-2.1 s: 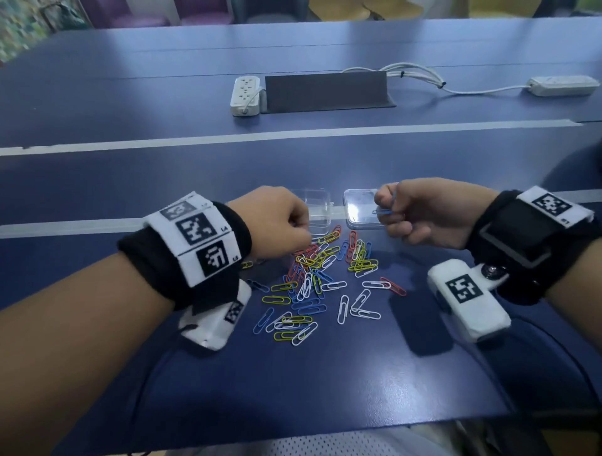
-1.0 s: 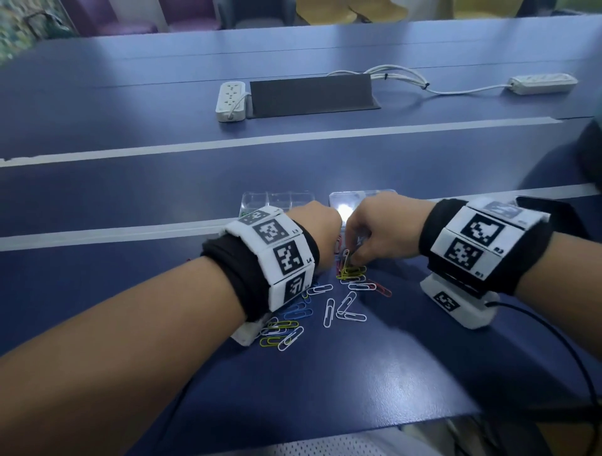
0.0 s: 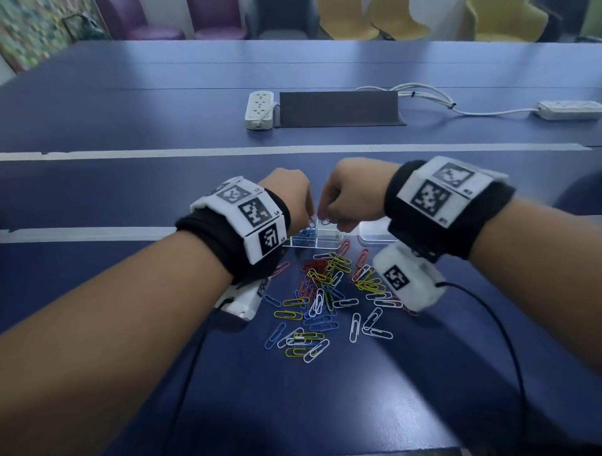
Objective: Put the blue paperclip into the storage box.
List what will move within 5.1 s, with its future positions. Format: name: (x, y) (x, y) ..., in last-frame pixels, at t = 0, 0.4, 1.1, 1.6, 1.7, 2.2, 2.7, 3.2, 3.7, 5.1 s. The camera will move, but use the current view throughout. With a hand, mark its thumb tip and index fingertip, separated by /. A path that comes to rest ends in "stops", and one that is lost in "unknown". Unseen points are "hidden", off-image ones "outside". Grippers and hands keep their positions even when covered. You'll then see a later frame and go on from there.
blue paperclip: (271, 300) (271, 300) (271, 300) (271, 300) (274, 304) (283, 294) hidden hidden hidden hidden
left hand: (307, 217)/(315, 215) (297, 219)/(309, 204) (277, 215)/(285, 202) (273, 274)/(273, 275) (277, 294)/(277, 284) (283, 286)/(288, 285) (311, 300)/(300, 298) (299, 290)/(297, 284) (298, 298)/(287, 292) (293, 323)/(267, 315)
right hand: (330, 209)/(320, 221) (306, 208)/(308, 204) (276, 218)/(266, 205) (301, 215)/(290, 226) (294, 249)/(285, 258) (331, 275)/(316, 281) (354, 295)/(354, 279) (357, 281)/(357, 282) (347, 279)/(352, 281) (317, 298)/(306, 302)

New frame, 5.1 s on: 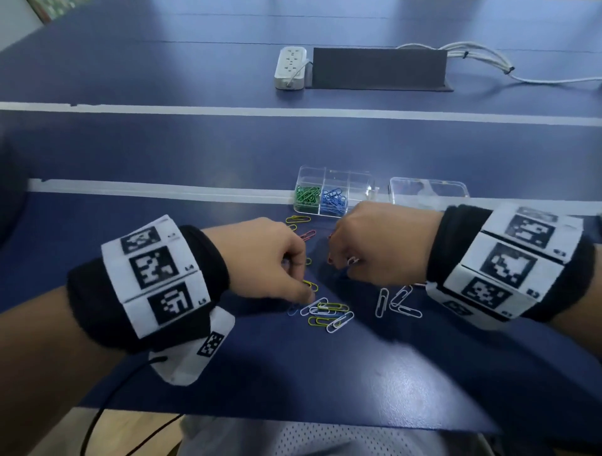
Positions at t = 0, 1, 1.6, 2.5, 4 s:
left hand: (318, 293)/(292, 282) (319, 203)/(335, 202) (333, 182)/(343, 153) (325, 184)/(340, 177) (361, 272)/(352, 257)
right hand: (344, 269)/(332, 273) (348, 180)/(332, 178) (349, 161)/(336, 155) (346, 190)/(337, 192) (379, 253)/(369, 253)

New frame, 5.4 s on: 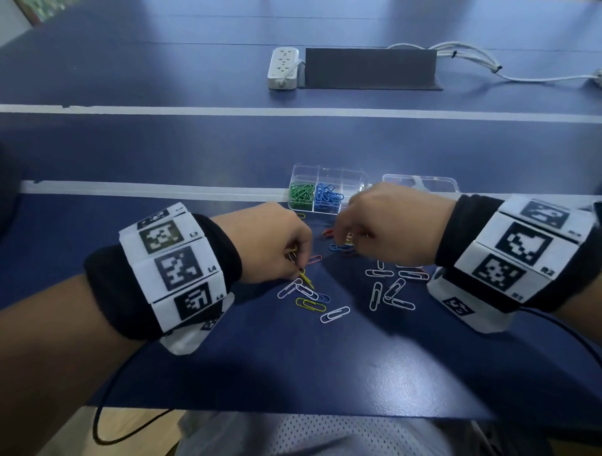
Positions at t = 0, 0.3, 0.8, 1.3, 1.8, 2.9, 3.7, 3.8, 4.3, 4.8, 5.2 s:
blue paperclip: (319, 297) (320, 297) (320, 291) (327, 236) (334, 185) hidden hidden hidden hidden hidden hidden
left hand: (303, 270)/(307, 267) (321, 300)/(324, 290) (321, 284)/(324, 285) (314, 259)/(311, 258) (327, 173)/(338, 176) (315, 151)/(335, 148) (314, 182)/(319, 176) (315, 182)/(319, 175) (325, 178)/(331, 176) (323, 184)/(337, 184) (331, 188)/(342, 190)
right hand: (353, 234)/(329, 242) (348, 231)/(328, 246) (323, 266)/(331, 257) (347, 242)/(343, 258) (341, 266)/(367, 255) (320, 188)/(331, 186) (319, 194)/(344, 184) (326, 187)/(344, 183) (353, 170)/(349, 178) (360, 175)/(336, 194) (369, 165)/(344, 183)

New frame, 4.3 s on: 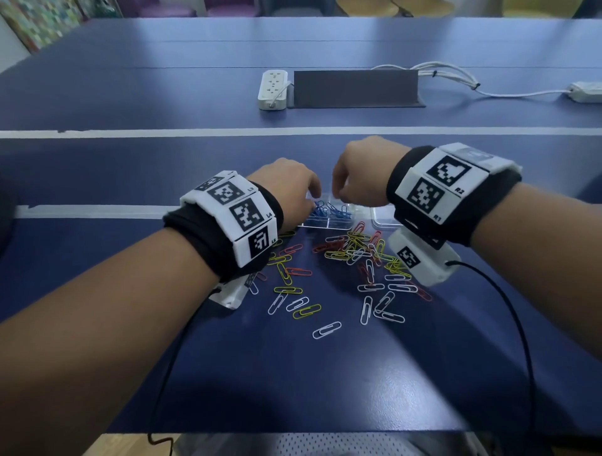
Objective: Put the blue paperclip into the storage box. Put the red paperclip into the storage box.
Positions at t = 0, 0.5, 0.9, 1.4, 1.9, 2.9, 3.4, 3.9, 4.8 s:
red paperclip: hidden hidden hidden hidden hidden hidden (374, 236) (348, 206) (344, 198)
left hand: (314, 195)/(320, 193) (312, 201)/(326, 200) (320, 206)/(331, 207) (314, 232)/(310, 237) (328, 239)/(323, 243) (323, 221)/(327, 230) (313, 234)/(326, 234) (307, 246)/(323, 225) (307, 228)/(324, 230)
right hand: (340, 187)/(338, 195) (347, 192)/(325, 211) (355, 183)/(332, 200) (366, 193)/(337, 209) (375, 233)/(365, 240) (374, 233)/(359, 232) (379, 237)/(378, 241) (355, 200)/(347, 208) (359, 246)/(359, 246)

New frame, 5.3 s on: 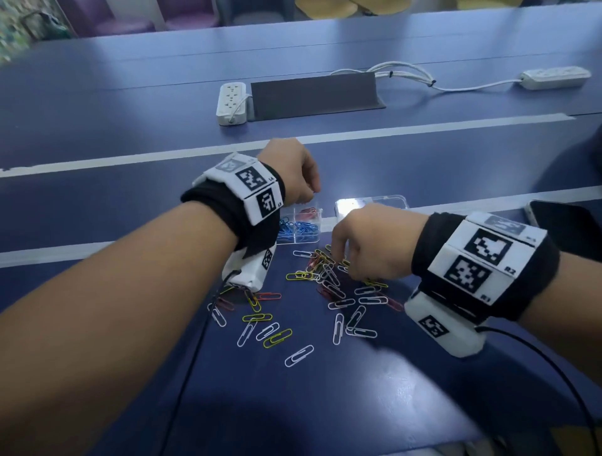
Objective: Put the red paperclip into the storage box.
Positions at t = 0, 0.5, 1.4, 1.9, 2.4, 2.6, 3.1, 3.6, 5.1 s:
red paperclip: hidden hidden hidden hidden hidden hidden hidden (250, 266) (196, 294)
left hand: (306, 191)/(319, 191) (316, 198)/(318, 209) (319, 253)/(313, 252) (313, 253)/(312, 257) (307, 259)/(298, 267) (299, 234)/(301, 236) (302, 198)/(308, 192) (254, 211)/(257, 209) (203, 288)/(211, 276)
right hand: (348, 261)/(331, 261) (388, 295)/(387, 295) (343, 267)/(350, 269) (347, 262)/(329, 263) (315, 292)/(313, 282) (315, 289)/(310, 289) (317, 195)/(314, 200) (298, 192)/(296, 194) (268, 265)/(263, 265)

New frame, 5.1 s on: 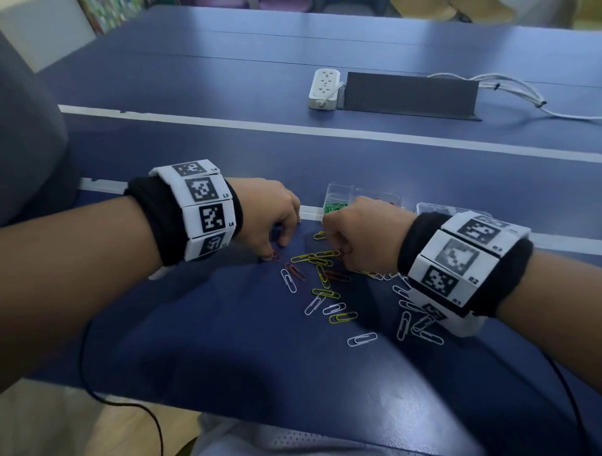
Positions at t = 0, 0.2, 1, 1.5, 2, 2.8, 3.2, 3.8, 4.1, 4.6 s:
red paperclip: (337, 275) (337, 275) (337, 276) (363, 230) (389, 184) hidden hidden hidden hidden hidden
red paperclip: (295, 272) (295, 272) (295, 272) (295, 272) (298, 276) (295, 236) (395, 193) hidden hidden hidden
white paperclip: (382, 243) (382, 243) (382, 243) (382, 243) (382, 243) (382, 243) (382, 243) (382, 243) (379, 248) (408, 231)
left hand: (278, 254)/(286, 244) (281, 253)/(283, 249) (280, 253)/(280, 253) (278, 250)/(288, 250) (300, 263)/(314, 271) (297, 240)/(315, 246) (396, 187)/(405, 187) (388, 194)/(397, 194) (332, 245)/(335, 245) (290, 275)/(292, 270)
right hand: (343, 248)/(344, 245) (339, 258)/(334, 243) (345, 257)/(329, 253) (334, 271)/(321, 279) (398, 176)/(376, 177) (384, 198)/(363, 194) (445, 198)/(424, 200) (403, 236)/(396, 245) (392, 235)/(392, 242) (402, 253)/(396, 247)

